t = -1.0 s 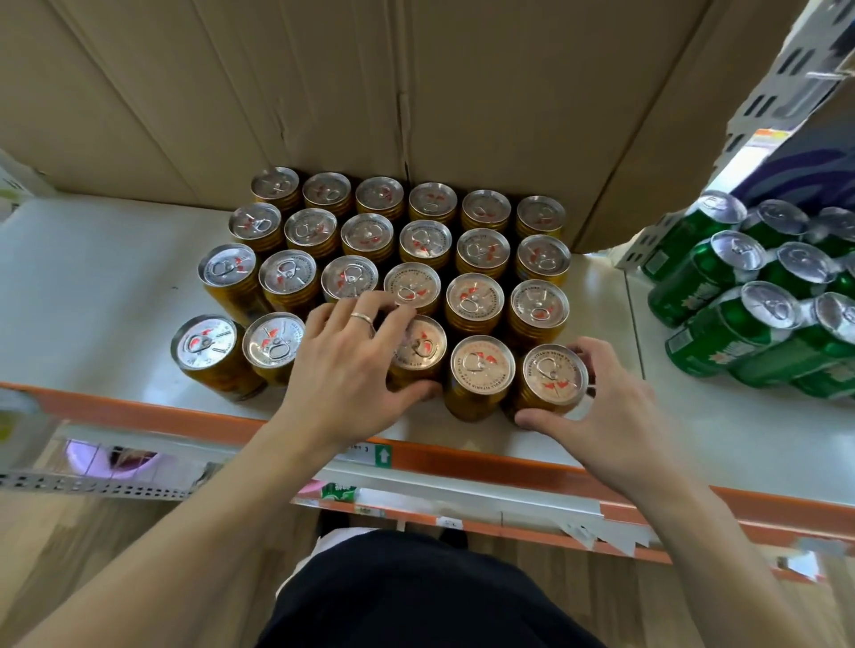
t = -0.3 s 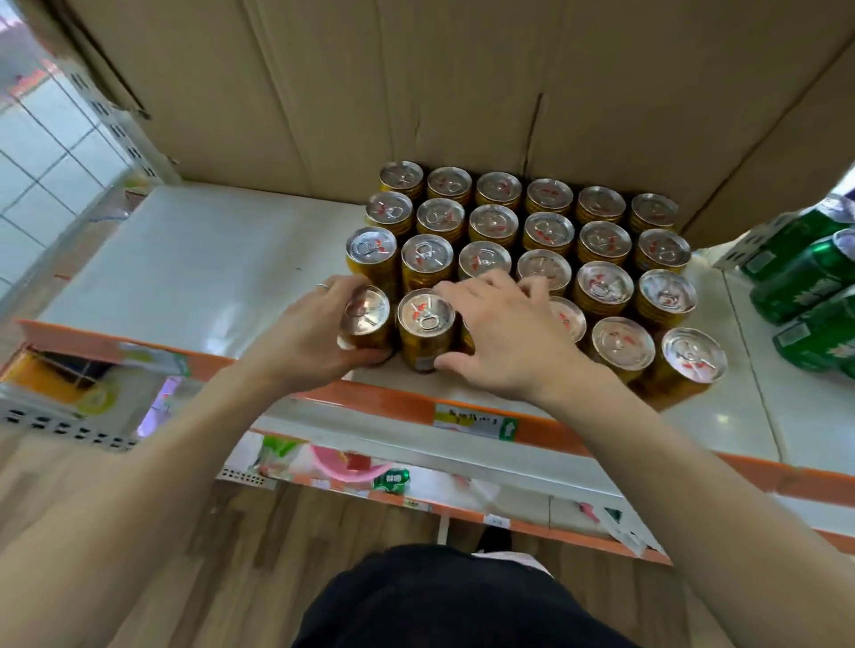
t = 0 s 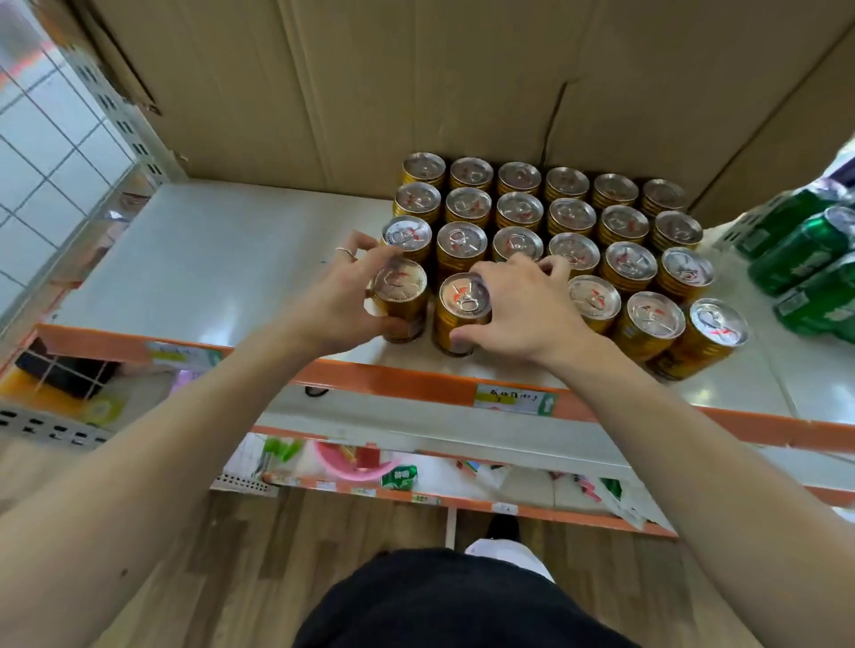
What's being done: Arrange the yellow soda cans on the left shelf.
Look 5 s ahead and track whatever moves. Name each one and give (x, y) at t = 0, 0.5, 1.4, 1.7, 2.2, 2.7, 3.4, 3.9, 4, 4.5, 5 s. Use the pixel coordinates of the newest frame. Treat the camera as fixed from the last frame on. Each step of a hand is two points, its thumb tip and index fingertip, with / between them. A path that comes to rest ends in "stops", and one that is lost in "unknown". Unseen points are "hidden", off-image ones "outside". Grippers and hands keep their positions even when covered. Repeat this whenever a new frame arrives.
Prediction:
yellow soda can: (399, 297) (401, 296) (383, 288) (383, 288) (383, 288) (383, 288) (392, 298) (398, 298) stops
yellow soda can: (592, 306) (587, 309) (578, 315) (570, 317) hidden hidden (570, 316) stops
yellow soda can: (701, 337) (701, 337) (701, 337) (701, 337) (704, 341) (697, 331) (685, 330) (688, 331) (688, 331) (688, 331) (691, 324)
left hand: (403, 331)/(401, 257) (412, 321)/(390, 256) (509, 325)/(486, 252) (510, 317)/(483, 263) (654, 342)/(639, 273) (662, 338)/(615, 280) (390, 258)/(411, 258) (434, 168)/(417, 189) (435, 174)/(419, 195) (403, 248)/(338, 226) (478, 337)/(408, 278)
right hand: (445, 329)/(472, 281) (499, 316)/(532, 253) (574, 323)/(594, 268) (568, 326)/(582, 288) (693, 357)/(709, 285) (680, 344)/(706, 282) (729, 255)/(684, 253) (701, 185)/(662, 202) (694, 179)/(663, 196) (734, 309)/(788, 294) (606, 348)/(716, 297)

